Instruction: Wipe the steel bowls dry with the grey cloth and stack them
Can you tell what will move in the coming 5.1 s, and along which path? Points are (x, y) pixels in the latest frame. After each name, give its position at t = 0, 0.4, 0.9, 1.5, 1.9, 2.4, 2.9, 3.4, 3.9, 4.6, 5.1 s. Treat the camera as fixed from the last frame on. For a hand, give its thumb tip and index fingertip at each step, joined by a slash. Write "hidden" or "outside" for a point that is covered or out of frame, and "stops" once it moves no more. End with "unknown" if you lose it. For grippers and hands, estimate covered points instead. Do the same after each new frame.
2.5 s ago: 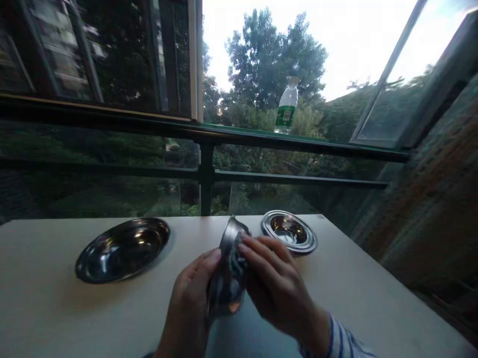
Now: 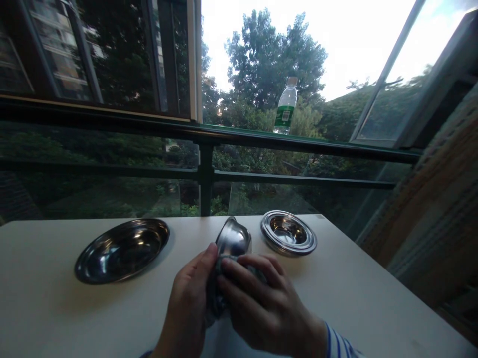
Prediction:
small steel bowl: (230, 259) (228, 265) (235, 259) (235, 268) (235, 274) (240, 264) (237, 276) (231, 271) (226, 259) (232, 260) (242, 278)
grey cloth: (219, 280) (236, 265) (219, 286) (250, 245) (246, 250) (232, 282) (247, 252) (233, 275) (224, 267) (229, 272) (257, 241)
right hand: (230, 311)/(216, 285) (242, 286)/(232, 261) (241, 298)/(228, 275) (252, 270)/(242, 247) (249, 275)/(238, 250) (247, 290)/(234, 261) (254, 271)/(242, 247) (241, 288)/(229, 261) (235, 291)/(226, 259) (242, 283)/(232, 252) (263, 256)/(249, 237)

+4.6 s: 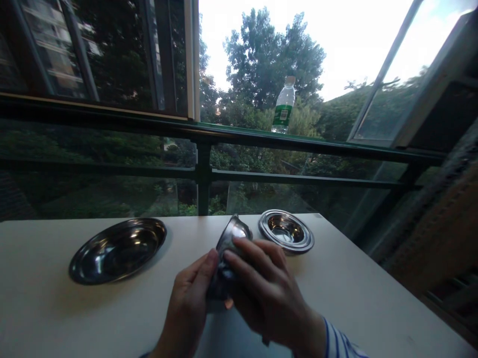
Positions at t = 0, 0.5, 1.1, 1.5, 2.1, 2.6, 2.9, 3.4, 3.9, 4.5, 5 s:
small steel bowl: (229, 261) (239, 278) (234, 276) (235, 273) (234, 267) (226, 266) (228, 266) (240, 282) (238, 285) (226, 286) (232, 275)
grey cloth: (226, 272) (255, 242) (243, 253) (253, 238) (235, 276) (232, 262) (224, 276) (252, 242) (248, 249) (235, 265) (249, 242)
left hand: (224, 255)/(230, 268) (231, 261)/(238, 282) (228, 263)/(232, 285) (227, 260)/(232, 286) (228, 261)/(232, 282) (221, 253)/(229, 249) (222, 251)/(227, 242) (233, 261)/(238, 253) (233, 261)/(238, 252) (221, 249)/(230, 252) (225, 254)/(234, 268)
right hand: (239, 283)/(229, 253) (260, 256)/(246, 238) (253, 268)/(241, 245) (258, 258)/(246, 240) (251, 286)/(238, 262) (241, 286)/(233, 258) (239, 292)/(228, 265) (257, 258)/(243, 245) (256, 263)/(242, 246) (249, 287)/(237, 258) (258, 262)/(246, 240)

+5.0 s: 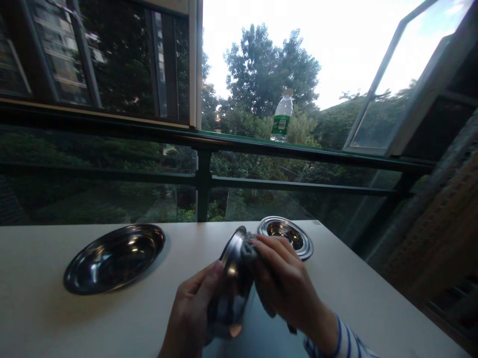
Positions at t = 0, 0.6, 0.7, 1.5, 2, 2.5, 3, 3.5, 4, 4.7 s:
small steel bowl: (232, 283) (232, 272) (229, 276) (239, 285) (239, 284) (240, 286) (238, 285) (230, 276) (234, 275) (238, 282)
grey cloth: (249, 250) (229, 284) (236, 278) (254, 249) (237, 283) (254, 246) (242, 268) (236, 267) (242, 261) (252, 249)
left hand: (226, 262)/(235, 277) (216, 258)/(225, 279) (216, 259)/(226, 279) (230, 269)/(236, 297) (233, 271)/(237, 300) (231, 269)/(236, 298) (231, 270)/(234, 294) (227, 265)/(231, 267) (231, 265)/(238, 260) (234, 272)/(240, 266)
right hand: (258, 270)/(247, 247) (248, 296)/(235, 272) (251, 291)/(237, 269) (260, 270)/(246, 252) (254, 282)/(241, 259) (259, 263)/(246, 250) (252, 279)/(241, 256) (241, 293)/(239, 250) (248, 278)/(240, 253) (257, 265)/(246, 250)

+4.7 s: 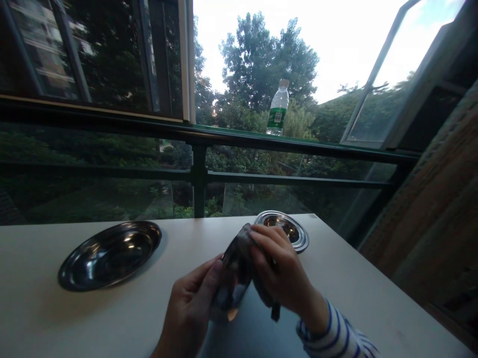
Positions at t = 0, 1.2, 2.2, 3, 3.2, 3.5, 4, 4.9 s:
small steel bowl: (233, 275) (229, 279) (232, 253) (228, 269) (226, 267) (229, 260) (228, 264) (228, 260)
grey cloth: (246, 243) (249, 246) (218, 285) (240, 256) (239, 249) (225, 277) (230, 283) (224, 290)
left hand: (228, 266)/(235, 260) (222, 256)/(231, 254) (220, 254)/(228, 247) (222, 254)/(233, 257) (220, 254)/(231, 258) (220, 256)/(230, 259) (217, 253)/(229, 257) (215, 253)/(226, 260)
right hand: (252, 258)/(241, 244) (251, 262)/(241, 244) (230, 306)/(216, 290) (249, 280)/(237, 260) (248, 275)/(237, 258) (244, 289)/(233, 272) (247, 286)/(237, 268) (244, 296)/(233, 281)

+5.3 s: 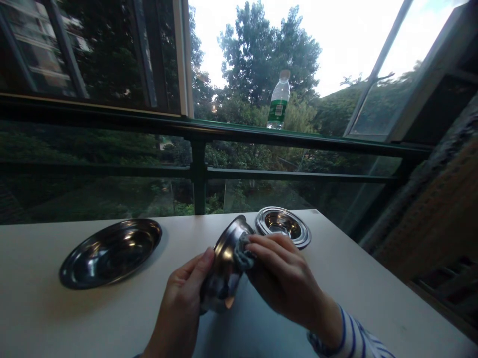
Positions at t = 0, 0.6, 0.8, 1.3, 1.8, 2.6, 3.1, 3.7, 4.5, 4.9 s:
small steel bowl: (226, 265) (230, 260) (228, 261) (220, 269) (225, 266) (230, 273) (232, 273) (231, 272) (233, 271) (239, 262)
grey cloth: (243, 254) (215, 319) (213, 317) (237, 259) (238, 262) (241, 252) (252, 242) (248, 241) (232, 280) (224, 288)
left hand: (218, 252)/(228, 260) (215, 248)/(226, 257) (214, 247)/(225, 256) (214, 248)/(224, 255) (220, 252)/(230, 260) (226, 259)/(232, 277) (225, 257)/(234, 271) (226, 258)/(233, 271) (226, 259)/(229, 275) (227, 259)/(228, 281)
right hand: (248, 281)/(238, 263) (225, 332)/(218, 321) (230, 328)/(221, 315) (250, 277)/(238, 261) (249, 274)/(238, 257) (252, 268)/(240, 251) (259, 253)/(248, 241) (253, 265)/(241, 249) (249, 277)/(236, 256) (247, 286)/(234, 265)

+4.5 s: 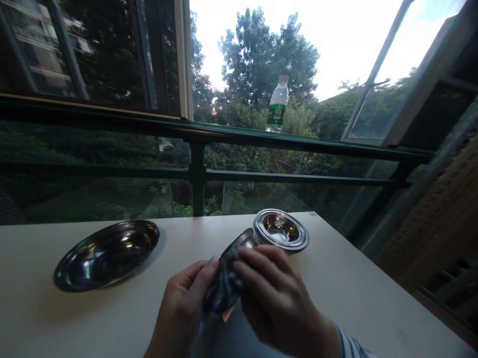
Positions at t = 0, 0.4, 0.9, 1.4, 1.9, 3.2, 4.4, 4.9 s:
small steel bowl: (231, 272) (236, 264) (231, 275) (232, 266) (229, 274) (224, 267) (234, 258) (231, 278)
grey cloth: (230, 281) (222, 290) (249, 243) (223, 281) (244, 250) (227, 263) (222, 277) (244, 251)
left hand: (224, 260)/(227, 277) (225, 261)/(226, 282) (225, 261)/(226, 284) (222, 261)/(224, 282) (223, 261)/(224, 282) (218, 253)/(229, 251) (221, 260)/(228, 279) (221, 262)/(226, 288)
right hand: (247, 279)/(234, 257) (244, 287)/(232, 266) (253, 264)/(243, 248) (243, 283)/(231, 262) (251, 266)/(242, 247) (242, 285)/(231, 261) (239, 287)/(229, 278) (250, 274)/(239, 262)

